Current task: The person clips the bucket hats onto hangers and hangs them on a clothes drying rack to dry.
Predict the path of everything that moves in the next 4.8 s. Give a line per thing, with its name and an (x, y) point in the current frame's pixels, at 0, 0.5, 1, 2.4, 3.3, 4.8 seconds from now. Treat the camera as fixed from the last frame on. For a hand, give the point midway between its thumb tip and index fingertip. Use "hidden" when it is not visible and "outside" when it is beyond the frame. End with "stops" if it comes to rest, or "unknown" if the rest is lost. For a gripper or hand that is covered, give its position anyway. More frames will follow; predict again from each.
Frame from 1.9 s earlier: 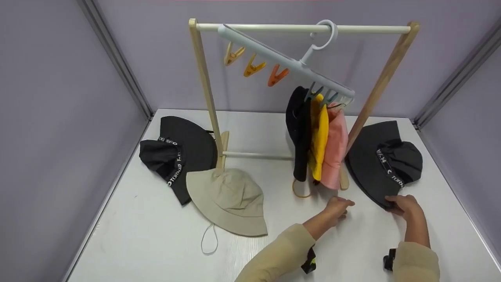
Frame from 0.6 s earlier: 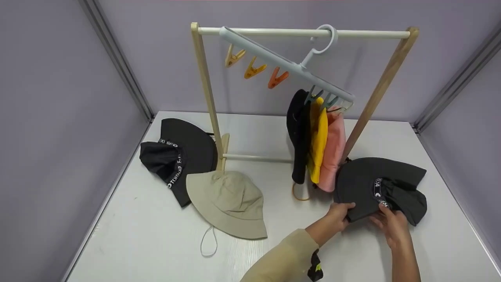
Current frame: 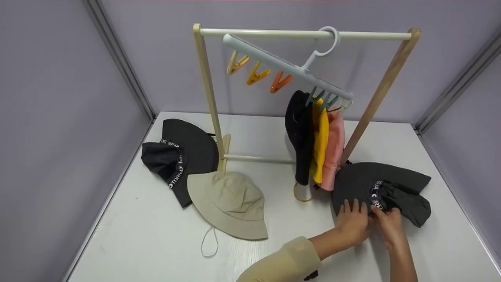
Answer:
dark gray bucket hat with lettered band: (380, 190) (383, 191) (389, 188) (336, 201) (326, 200) (267, 190)
left hand: (367, 216) (355, 205) (340, 199) (286, 192) (298, 196) (260, 211)
right hand: (376, 206) (369, 200) (380, 200) (361, 190) (329, 184) (253, 170)

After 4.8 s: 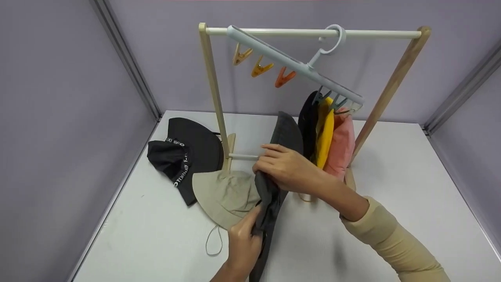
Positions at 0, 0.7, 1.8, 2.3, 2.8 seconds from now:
dark gray bucket hat with lettered band: (272, 190) (267, 175) (281, 162) (285, 157) (279, 148)
left hand: (264, 210) (270, 196) (271, 150) (274, 141) (268, 132)
right hand: (258, 169) (267, 151) (280, 122) (283, 106) (282, 84)

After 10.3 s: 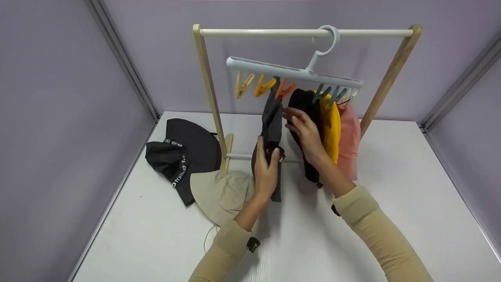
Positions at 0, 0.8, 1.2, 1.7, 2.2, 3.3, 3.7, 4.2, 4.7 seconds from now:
beige bucket hat: (227, 201) (227, 201) (227, 201) (227, 201) (230, 206) (227, 204) (224, 205) (218, 197) (214, 192)
left hand: (268, 143) (221, 179) (191, 210) (200, 212) (219, 210) (218, 212) (201, 214) (226, 195) (227, 192)
right hand: (289, 113) (271, 183) (263, 195) (266, 195) (257, 206) (245, 211) (239, 215) (234, 219) (233, 223)

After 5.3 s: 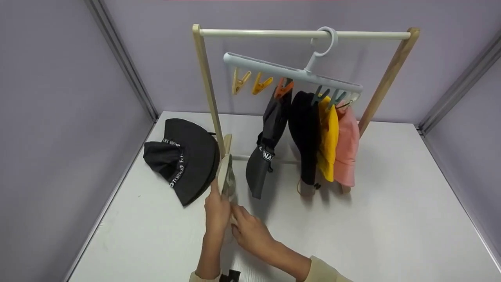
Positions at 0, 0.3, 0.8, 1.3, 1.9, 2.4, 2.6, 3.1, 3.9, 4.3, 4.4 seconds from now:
beige bucket hat: (227, 184) (227, 184) (228, 177) (229, 170) (236, 156) (242, 144) (246, 142) (240, 139) stops
left hand: (220, 182) (217, 175) (217, 169) (218, 158) (224, 143) (233, 131) (235, 128) (230, 122) (232, 119) stops
right hand: (230, 215) (228, 213) (229, 209) (230, 201) (233, 188) (238, 178) (240, 175) (239, 172) (243, 132) (261, 87) (264, 81)

